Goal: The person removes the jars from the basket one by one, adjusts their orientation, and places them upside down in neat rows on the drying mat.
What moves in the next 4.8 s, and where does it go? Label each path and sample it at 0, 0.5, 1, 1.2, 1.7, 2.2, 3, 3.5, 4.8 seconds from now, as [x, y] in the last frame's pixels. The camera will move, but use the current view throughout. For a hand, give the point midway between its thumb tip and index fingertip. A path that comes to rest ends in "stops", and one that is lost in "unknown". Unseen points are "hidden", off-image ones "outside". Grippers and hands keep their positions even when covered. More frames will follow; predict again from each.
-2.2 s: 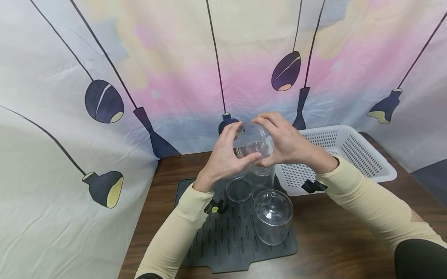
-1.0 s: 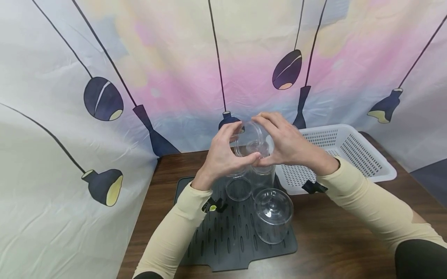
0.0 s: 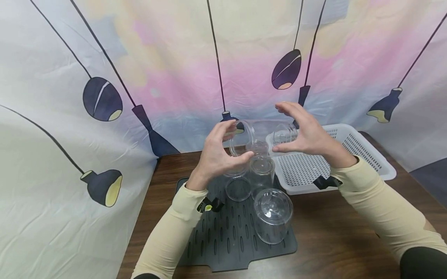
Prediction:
large clear plastic jar: [262, 138] [264, 137] [263, 136] [264, 135] [265, 133] [266, 133] [267, 133] [267, 133] [260, 152]
left hand: [239, 137] [237, 136] [237, 135] [237, 135] [237, 134] [238, 134] [239, 135] [237, 135] [209, 160]
right hand: [270, 128] [280, 120] [286, 118] [285, 119] [285, 122] [286, 123] [284, 127] [284, 126] [275, 135]

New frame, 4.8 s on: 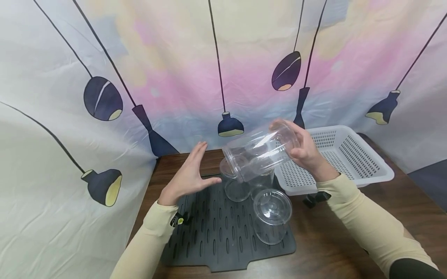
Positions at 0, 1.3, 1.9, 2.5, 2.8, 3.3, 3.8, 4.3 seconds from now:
large clear plastic jar: [260, 153] [247, 167] [247, 172] [244, 175] [242, 178] [240, 185] [237, 191] [234, 197]
left hand: [209, 160] [204, 183] [206, 192] unknown
right hand: [275, 136] [262, 149] [254, 158] [246, 163] [243, 166] [237, 175] [233, 181] [229, 190]

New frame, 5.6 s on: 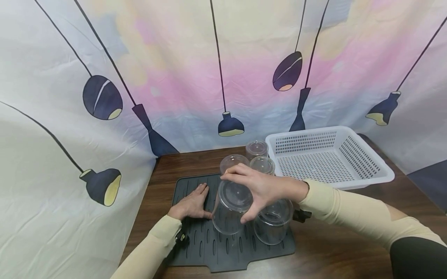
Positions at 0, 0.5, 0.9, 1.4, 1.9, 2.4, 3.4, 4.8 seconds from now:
large clear plastic jar: [232, 207] [231, 210] [232, 213] stops
right hand: [225, 200] [223, 204] [223, 207] [222, 209] stops

